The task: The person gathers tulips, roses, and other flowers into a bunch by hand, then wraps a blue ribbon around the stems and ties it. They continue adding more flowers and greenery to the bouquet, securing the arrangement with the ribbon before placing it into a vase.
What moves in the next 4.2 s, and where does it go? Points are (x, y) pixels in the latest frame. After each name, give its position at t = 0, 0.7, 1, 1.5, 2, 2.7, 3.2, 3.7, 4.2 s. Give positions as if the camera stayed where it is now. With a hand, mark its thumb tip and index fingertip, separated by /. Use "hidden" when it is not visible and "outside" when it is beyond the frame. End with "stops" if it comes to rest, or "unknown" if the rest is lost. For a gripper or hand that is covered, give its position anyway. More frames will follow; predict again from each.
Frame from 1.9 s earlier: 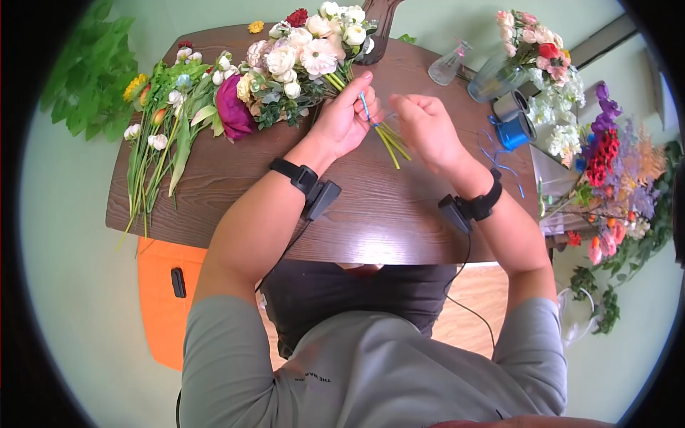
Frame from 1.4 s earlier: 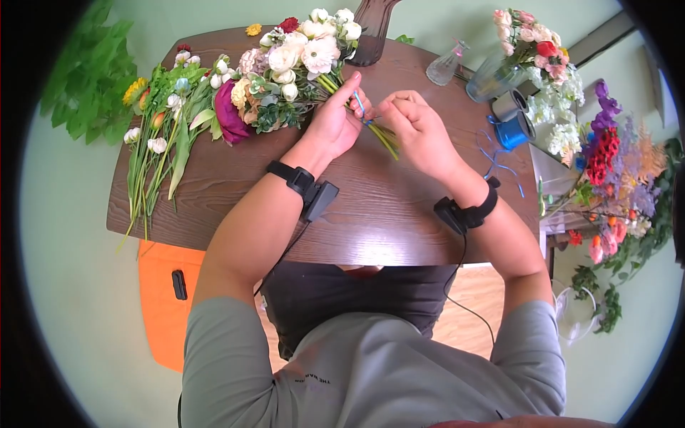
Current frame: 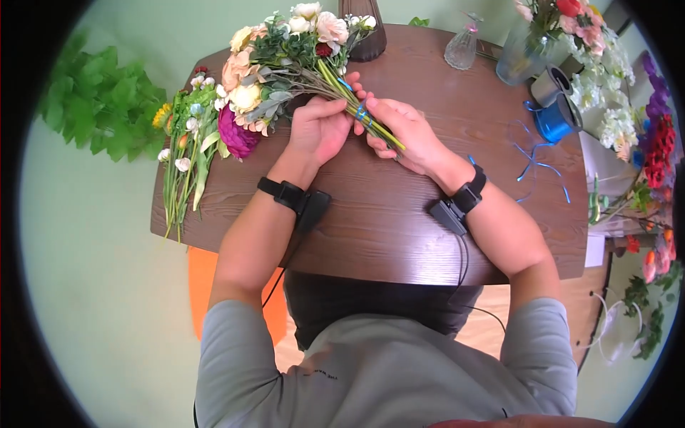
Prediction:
mixed flower bouquet: (302, 71) (297, 77) (290, 87) (285, 104) (280, 123) (279, 124) (298, 85) (287, 114) (280, 123)
blue ribbon piece: (361, 112) (357, 123) (354, 135) (354, 147) (349, 161) (349, 165) (358, 157) (354, 167) (351, 170)
left hand: (339, 95)/(358, 78) (337, 125)/(340, 118) (333, 141)/(334, 132) (332, 151)/(335, 153) (320, 165)/(323, 167) (325, 163)/(324, 164) (353, 144)/(350, 133) (338, 155)/(337, 154) (329, 160)/(327, 160)
right hand: (374, 99)/(365, 120) (372, 112)/(362, 129) (365, 121)/(355, 139) (361, 127)/(349, 146) (363, 116)/(359, 139) (357, 142)/(351, 143) (357, 135)/(354, 134) (352, 145)/(349, 146) (349, 156)/(345, 155)

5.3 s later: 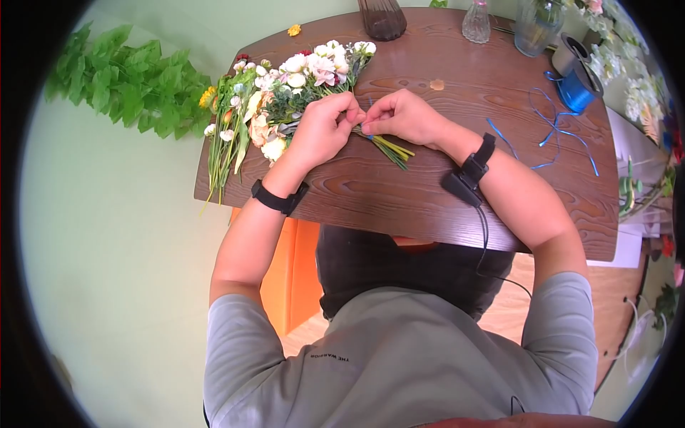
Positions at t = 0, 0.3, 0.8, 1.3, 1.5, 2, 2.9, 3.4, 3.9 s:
mixed flower bouquet: (304, 94) (304, 94) (304, 101) (308, 88) (309, 81) (309, 85) (310, 98) stops
blue ribbon piece: (368, 135) (368, 135) (368, 134) (364, 127) (364, 121) (364, 124) (364, 146) stops
left hand: (354, 116)/(347, 117) (358, 116)/(355, 113) (346, 151)/(353, 152) (352, 131)/(361, 121) (356, 131)/(364, 110) (362, 130)/(367, 132) (354, 148)/(354, 141) stops
right hand: (366, 130)/(365, 126) (367, 130)/(365, 126) (367, 130)/(365, 126) (365, 120)/(362, 117) (368, 110)/(363, 107) (368, 113)/(364, 110) (363, 137)/(360, 133) stops

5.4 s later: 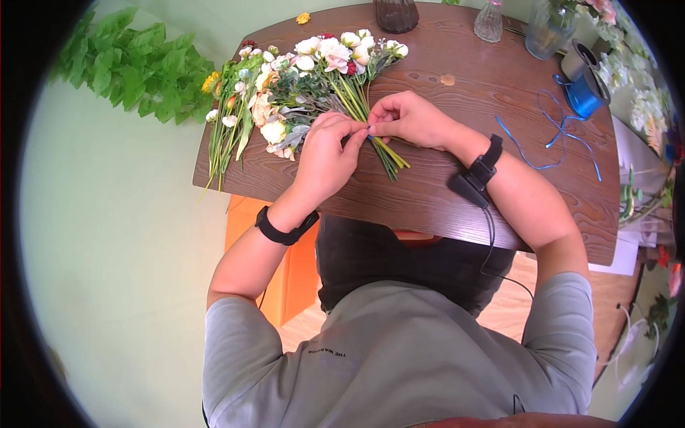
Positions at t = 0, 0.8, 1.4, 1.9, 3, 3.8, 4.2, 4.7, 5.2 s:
right hand: (372, 131)/(370, 128) (371, 131)/(367, 128) (370, 127)/(370, 128) (373, 123)/(370, 126) (372, 134)/(369, 128) (370, 122)/(367, 123) (371, 122)/(368, 123) stops

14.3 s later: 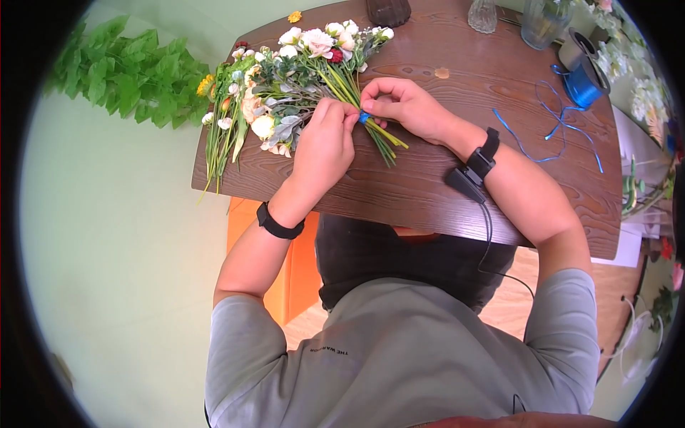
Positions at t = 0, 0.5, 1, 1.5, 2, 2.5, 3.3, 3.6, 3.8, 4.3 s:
mixed flower bouquet: (309, 80) (310, 82) (309, 81) (310, 82) (311, 77) (310, 79) (280, 62) (222, 26) (206, 7) outside
blue ribbon piece: (364, 118) (365, 118) (361, 122) (364, 118) (367, 112) (366, 115) (318, 125) (293, 92) (283, 58) hidden
left hand: (353, 117)/(351, 115) (349, 119)/(346, 117) (348, 118)/(345, 117) (349, 123)/(346, 122) (341, 129)/(340, 129) (354, 118)/(360, 124) (317, 69)/(315, 92) (281, 33)/(285, 52) (268, 6)/(275, 23) outside
right hand: (365, 105)/(364, 108) (367, 97)/(365, 103) (363, 108)/(360, 110) (363, 104)/(363, 110) (365, 98)/(366, 106) (366, 101)/(366, 110) (372, 83)/(384, 111) stops

